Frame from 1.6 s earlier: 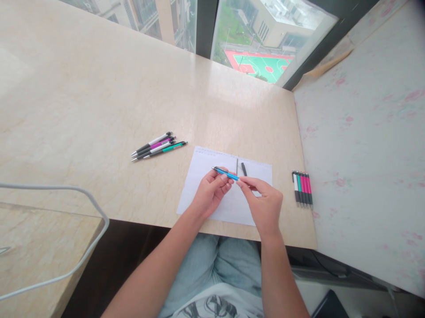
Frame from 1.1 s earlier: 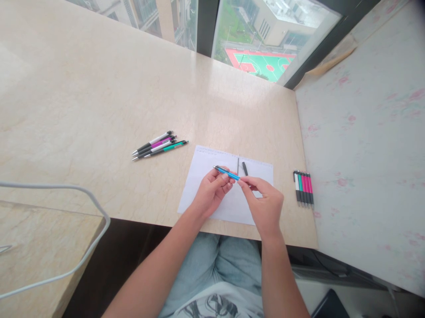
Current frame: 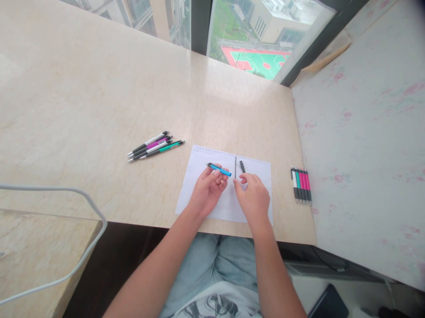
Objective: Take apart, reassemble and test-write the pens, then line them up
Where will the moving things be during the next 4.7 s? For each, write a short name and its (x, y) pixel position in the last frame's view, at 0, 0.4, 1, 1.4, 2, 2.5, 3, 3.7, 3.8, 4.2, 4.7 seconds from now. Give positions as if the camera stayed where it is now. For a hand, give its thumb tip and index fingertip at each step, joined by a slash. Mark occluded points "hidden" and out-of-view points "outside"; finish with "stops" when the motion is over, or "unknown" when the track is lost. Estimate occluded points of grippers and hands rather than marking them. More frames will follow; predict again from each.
thin ink refill: (235, 168) (229, 172) (231, 187) (250, 185) (243, 179) (243, 180) (242, 181) (240, 179) stops
right hand: (239, 181)/(239, 179) (238, 182)/(235, 177) (239, 193)/(235, 194) (266, 192)/(264, 193) (258, 187)/(256, 189) (253, 186)/(252, 189) (252, 184)/(251, 190) (243, 170)/(239, 166) (241, 167)/(238, 163) (239, 166)/(236, 166) (270, 181)/(270, 182)

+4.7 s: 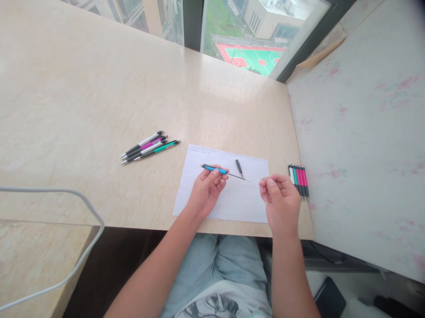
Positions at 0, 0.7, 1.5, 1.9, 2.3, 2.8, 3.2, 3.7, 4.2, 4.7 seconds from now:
blue pen barrel: (215, 170) (216, 169) (217, 170) (219, 171) (217, 170) (216, 169) (217, 170) (222, 174) stops
black pen grip section: (239, 167) (239, 167) (239, 167) (239, 167) (239, 167) (269, 179) (262, 181) (248, 181) (249, 181) (252, 182)
small pen spring: (258, 184) (249, 182) (243, 182) (246, 180) hidden hidden hidden hidden hidden hidden
left hand: (220, 171)/(220, 169) (222, 171)/(221, 168) (223, 172)/(222, 169) (224, 173)/(224, 170) (223, 172)/(223, 169) (221, 171)/(220, 167) (223, 172)/(221, 168) (229, 176)/(227, 172) (230, 178)/(230, 173) (233, 180)/(233, 176)
right hand: (268, 179)/(268, 180) (257, 184)/(257, 184) (245, 186)/(245, 183) (244, 184)/(245, 180) (245, 173)/(245, 170) (277, 185)/(277, 179) (272, 187)/(270, 183) (259, 187)/(256, 183) (257, 186)/(255, 184) (262, 183)/(259, 194)

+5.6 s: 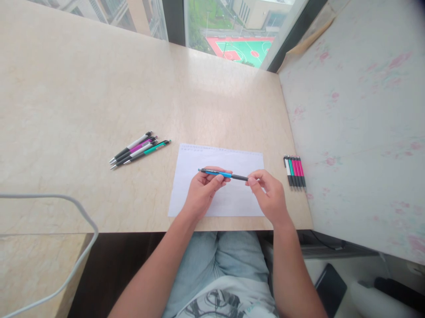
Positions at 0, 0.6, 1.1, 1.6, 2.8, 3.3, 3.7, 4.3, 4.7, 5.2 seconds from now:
blue pen barrel: (215, 173) (216, 173) (218, 174) (216, 174) (287, 189) (291, 190) (292, 190) (291, 189) (288, 186) (263, 173)
black pen grip section: (240, 178) (240, 177) (242, 180) (241, 180) (263, 199) (266, 198) (266, 199) (265, 197) (262, 195) (241, 184)
left hand: (225, 177)/(224, 172) (224, 176)/(224, 172) (226, 177)/(225, 173) (224, 178)/(224, 174) (199, 179)/(202, 179) (201, 180)/(204, 182) stops
right hand: (252, 178)/(249, 188) (249, 177)/(247, 185) (250, 177)/(250, 193) (251, 178)/(249, 196) (310, 178)/(295, 196) (314, 180)/(299, 197) (316, 181)/(299, 199) (313, 181)/(298, 197) (309, 176)/(293, 192) (278, 164)/(269, 178)

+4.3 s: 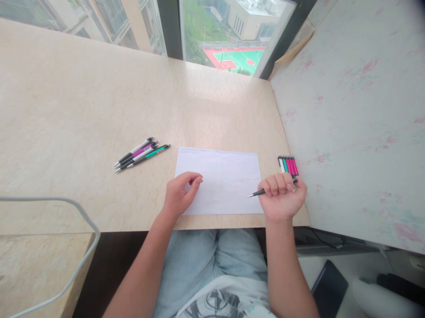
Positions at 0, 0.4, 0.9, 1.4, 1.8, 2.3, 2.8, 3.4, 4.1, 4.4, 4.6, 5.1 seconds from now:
blue pen barrel: (282, 185) (280, 182) (256, 171) (250, 169) (235, 152) (225, 150) (220, 151) (220, 150) (228, 147) (237, 147) (235, 151) (254, 168)
black pen grip section: (258, 193) (255, 191) (235, 181) (249, 178) (217, 152) (205, 151) (204, 152) (204, 152) (210, 150) (216, 152) (231, 173) (248, 194)
right hand: (301, 176)/(290, 192) (298, 171)/(285, 188) (269, 161)/(263, 176) (249, 155)/(242, 150) (236, 141)/(219, 147) (202, 143)/(206, 154) (201, 145)/(206, 156) (202, 146)/(207, 156) (207, 144)/(211, 155) (225, 139)/(216, 153) (232, 150)/(235, 144) (248, 170)/(255, 158)

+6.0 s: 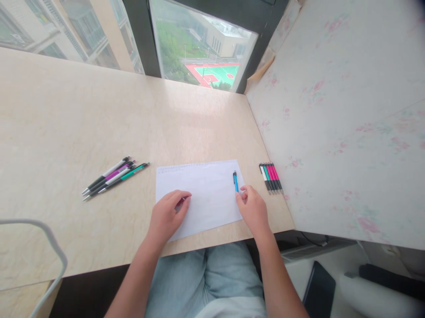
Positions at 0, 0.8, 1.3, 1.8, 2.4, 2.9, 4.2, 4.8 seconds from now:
blue pen barrel: (236, 182) (235, 180) (259, 170) stops
black pen grip section: (240, 196) (240, 192) (264, 180) (263, 180) (265, 188) stops
green pen with black grip: (124, 178) (124, 178) (124, 178) (124, 178) (124, 178) (126, 180) (199, 193) (198, 190)
left hand: (189, 200)/(190, 199) (189, 199)/(190, 199) (189, 199)/(190, 198) (189, 199)/(190, 198) (190, 202)/(192, 200) (125, 186)/(129, 177) (197, 198)/(192, 192) (196, 193)/(191, 188)
right hand: (238, 194)/(240, 191) (239, 189)/(239, 190) (261, 178)/(262, 179) (262, 178)/(264, 178) (224, 206)/(222, 207) (224, 207)/(224, 208) (231, 203)/(223, 196) (219, 189)/(217, 187)

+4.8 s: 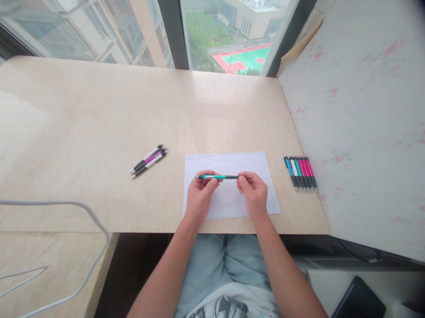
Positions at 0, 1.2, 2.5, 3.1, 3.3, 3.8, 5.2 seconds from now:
green pen with black grip: (220, 178) (226, 179) (228, 180) (227, 182) (227, 183) (223, 182) (221, 181)
left hand: (217, 180)/(213, 174) (221, 183)/(219, 176) (224, 187)/(225, 179) (219, 185)/(222, 181) (217, 182)/(222, 181) (213, 180)/(217, 181) (210, 179)/(215, 179)
right hand: (241, 178)/(239, 176) (245, 177)/(242, 175) (251, 174)/(240, 174) (250, 176)/(237, 179) (248, 180)/(236, 180) (245, 181)/(237, 182) (243, 182)/(241, 190)

